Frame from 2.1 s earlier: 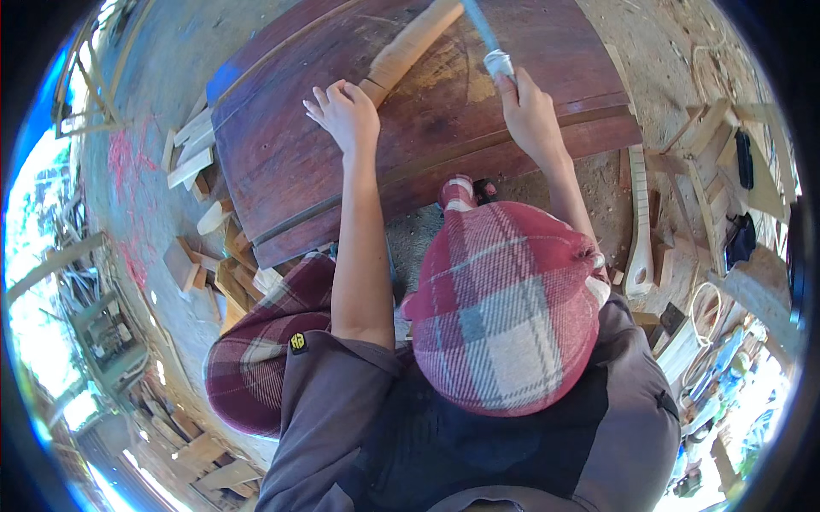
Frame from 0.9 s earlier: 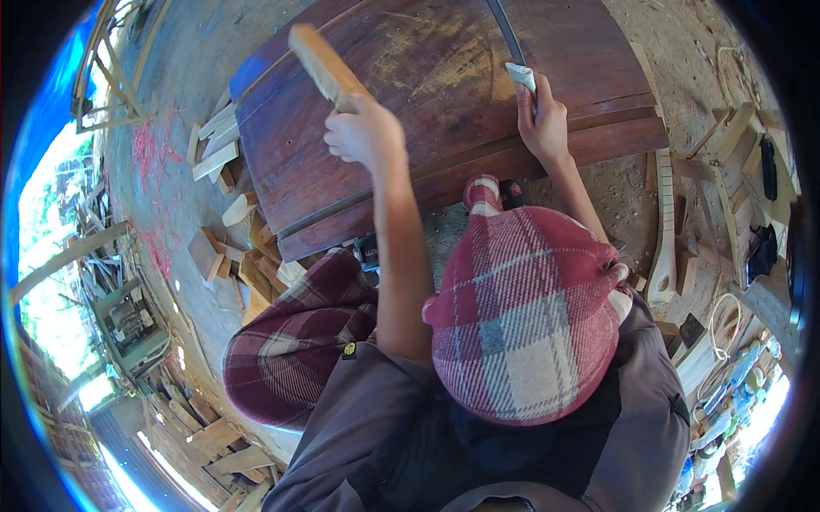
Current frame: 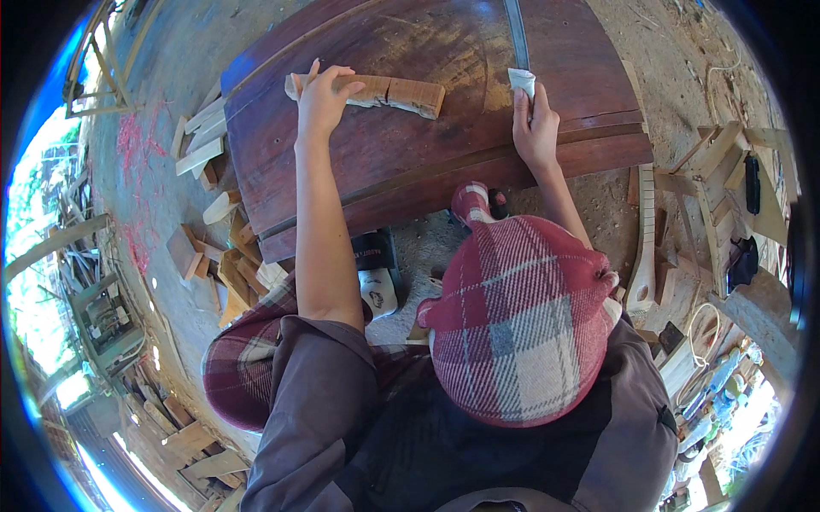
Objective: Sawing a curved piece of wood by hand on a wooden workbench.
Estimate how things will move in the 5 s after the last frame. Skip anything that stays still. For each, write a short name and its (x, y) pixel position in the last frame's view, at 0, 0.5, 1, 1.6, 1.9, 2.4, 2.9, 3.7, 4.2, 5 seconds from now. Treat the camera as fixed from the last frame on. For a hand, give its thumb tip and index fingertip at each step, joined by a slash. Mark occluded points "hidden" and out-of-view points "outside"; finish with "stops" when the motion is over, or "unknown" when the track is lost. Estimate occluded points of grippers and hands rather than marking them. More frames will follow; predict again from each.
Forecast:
curved piece of wood: (368, 91) (363, 115) (377, 103) (378, 110) (380, 117) (388, 105) (397, 85) (393, 84) (396, 88) (402, 94)
hand saw with white-wrapped handle: (521, 61) (522, 52) (533, 49) (458, 77) (470, 84) (462, 85) (473, 88) (442, 66) (471, 90) (452, 78)
left hand: (364, 87)/(352, 73) (358, 96)/(351, 106) (362, 82)/(361, 95) (383, 97)/(372, 95) (383, 90)/(377, 104) (351, 103)/(360, 119) (365, 77)/(370, 94) (367, 76)/(370, 92) (373, 79)/(374, 90) (379, 80)/(379, 95)
right hand: (518, 93)/(520, 90) (520, 91)/(522, 93) (528, 89)/(527, 94) (485, 114)/(489, 98) (493, 124)/(501, 116) (491, 122)/(498, 115) (494, 125)/(505, 123) (468, 98)/(479, 94) (502, 128)/(511, 122) (473, 112)/(486, 108)

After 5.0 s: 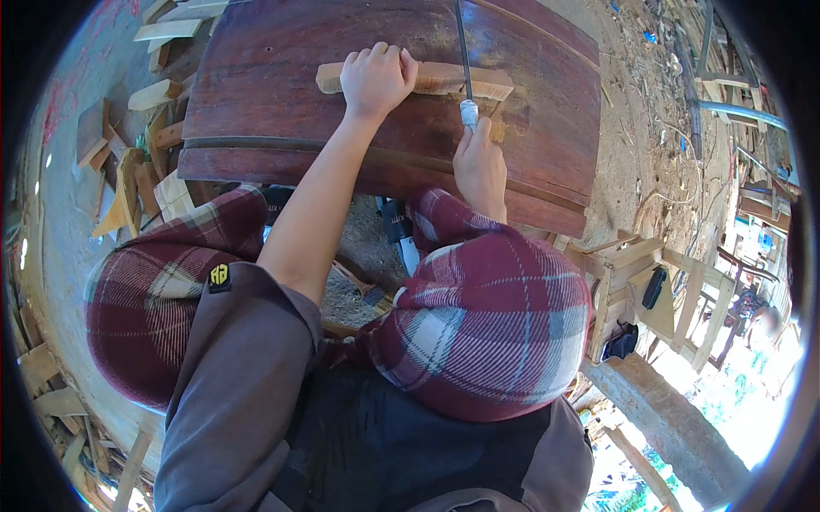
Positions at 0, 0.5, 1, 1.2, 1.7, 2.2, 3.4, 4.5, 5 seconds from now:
hand saw with white-wrapped handle: (468, 92) (466, 89) (466, 102) (468, 84) (466, 82) (503, 59) (469, 82) (467, 85) (473, 118)
left hand: (406, 54)/(393, 66) (419, 50)/(404, 64) (426, 56)/(409, 66) (426, 57)/(410, 65) (422, 56)/(409, 63) (426, 55)/(412, 66) (422, 48)/(408, 62) stops
right hand: (466, 129)/(477, 132) (467, 125)/(480, 131) (463, 142)/(475, 146) (470, 118)/(482, 123) (470, 119)/(481, 125) (507, 102)/(515, 111) (474, 125)/(485, 127) (469, 126)/(481, 126) (477, 162)/(486, 162)

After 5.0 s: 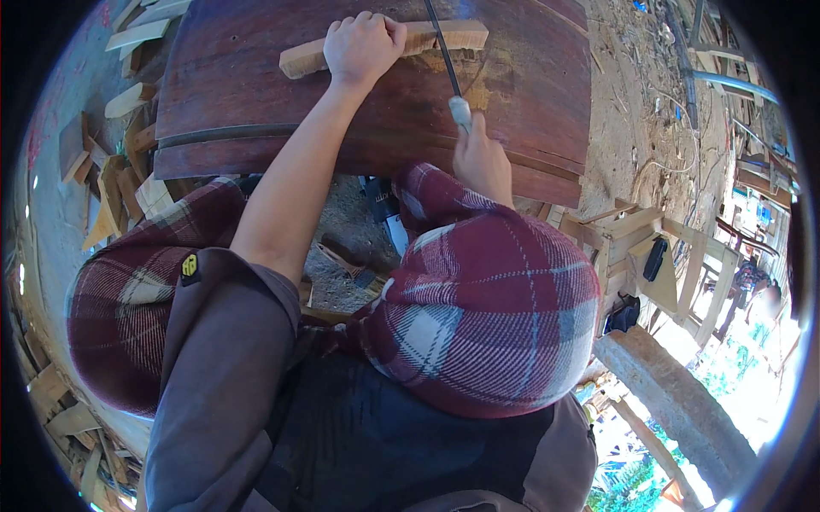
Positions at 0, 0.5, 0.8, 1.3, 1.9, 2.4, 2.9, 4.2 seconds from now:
hand saw with white-wrapped handle: (455, 87) (466, 110) (449, 55) (462, 100) (442, 62) (452, 78) (458, 94) (447, 48)
left hand: (391, 22)/(376, 34) (388, 19)/(376, 31) (395, 27)/(381, 36) (391, 25)/(378, 34) (395, 43)/(386, 48) (394, 32)/(379, 41) (392, 18)/(373, 34) (404, 19)/(388, 26)
right hand: (463, 133)/(473, 133) (470, 157)/(480, 153) (453, 93)/(465, 94) (466, 145)/(478, 143) (443, 99)/(455, 101) (451, 116)/(461, 121) (462, 138)/(474, 140) (445, 86)/(457, 90)

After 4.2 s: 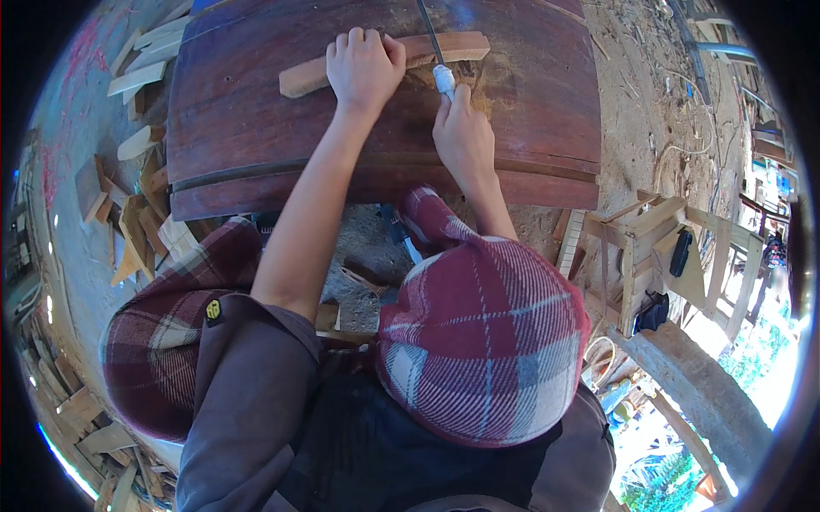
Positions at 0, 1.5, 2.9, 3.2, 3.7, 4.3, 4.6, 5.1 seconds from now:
hand saw with white-wrapped handle: (439, 60) (461, 111) (464, 81) (458, 86) (456, 90) (444, 60) (439, 48) (451, 62)
left hand: (390, 37)/(377, 46) (390, 29)/(374, 24) (399, 36)/(382, 31) (399, 36)/(382, 30) (395, 33)/(387, 30) (391, 29)/(383, 26) (390, 33)/(377, 31) (389, 30)/(376, 26)
right hand: (444, 100)/(457, 102) (465, 152)/(477, 151) (479, 123)/(492, 128) (468, 130)/(481, 134) (466, 138)/(480, 138) (464, 98)/(476, 95) (459, 88)/(467, 88) (464, 106)/(473, 105)

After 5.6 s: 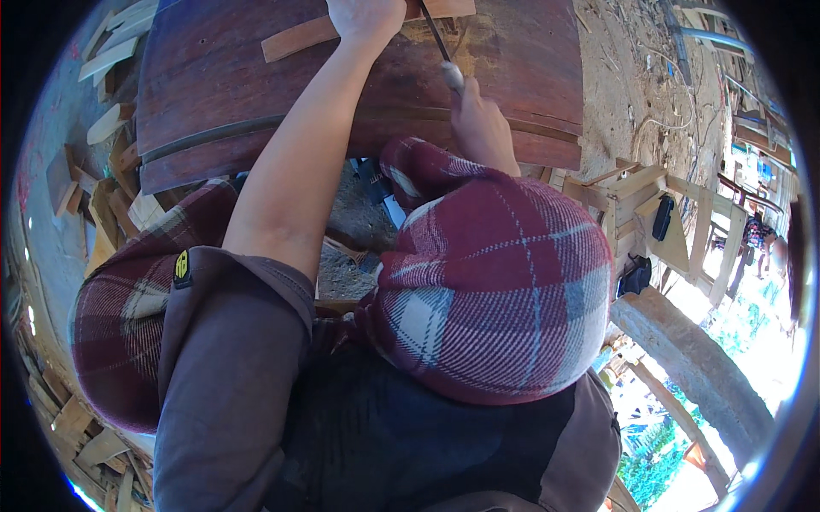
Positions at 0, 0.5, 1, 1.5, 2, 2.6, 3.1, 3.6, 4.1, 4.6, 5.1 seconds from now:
curved piece of wood: (368, 19) (370, 18) (364, 19) (369, 21) (370, 17) (372, 18) (367, 19) (369, 17) (373, 15) (386, 12) (375, 18)
hand saw with white-wrapped handle: (446, 56) (455, 77) (443, 60) (428, 32) (427, 39) (430, 36) (426, 40) (431, 30) (431, 24) (451, 34) (435, 27)
right hand: (454, 96)/(466, 94) (458, 113)/(470, 114) (449, 103)/(461, 102) (436, 69)/(449, 67) (434, 77)/(446, 75) (440, 75)/(452, 78) (434, 78)/(445, 81) (441, 75)/(451, 74) (437, 64)/(449, 64) (443, 73)/(455, 75) (436, 72)/(449, 72)

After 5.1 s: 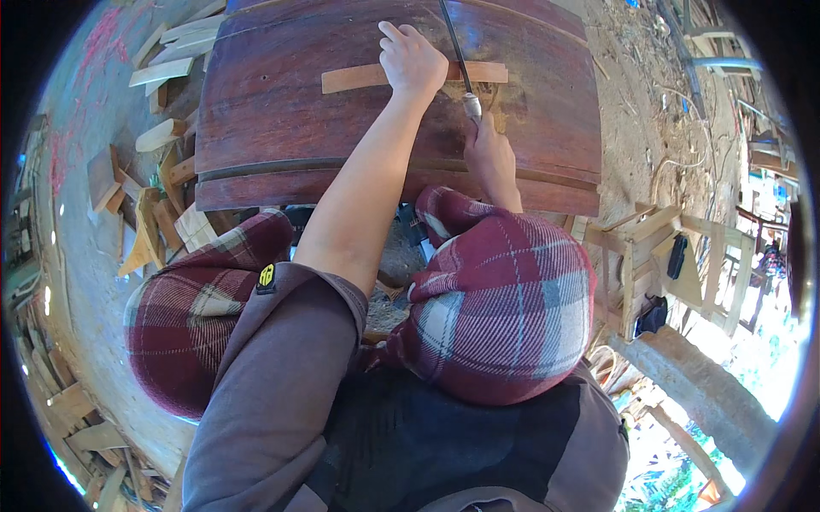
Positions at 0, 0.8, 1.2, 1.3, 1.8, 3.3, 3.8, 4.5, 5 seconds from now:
hand saw with white-wrapped handle: (468, 84) (473, 90) (474, 116) (471, 92) (488, 131) (470, 94) (477, 116) (470, 85) (475, 104)
right hand: (469, 127)/(480, 127) (478, 133)/(489, 133) (481, 156)/(492, 155) (476, 132)/(487, 131) (494, 169)/(503, 170) (477, 137)/(487, 139) (485, 153)/(495, 154) (476, 125)/(486, 129) (483, 142)/(492, 143)

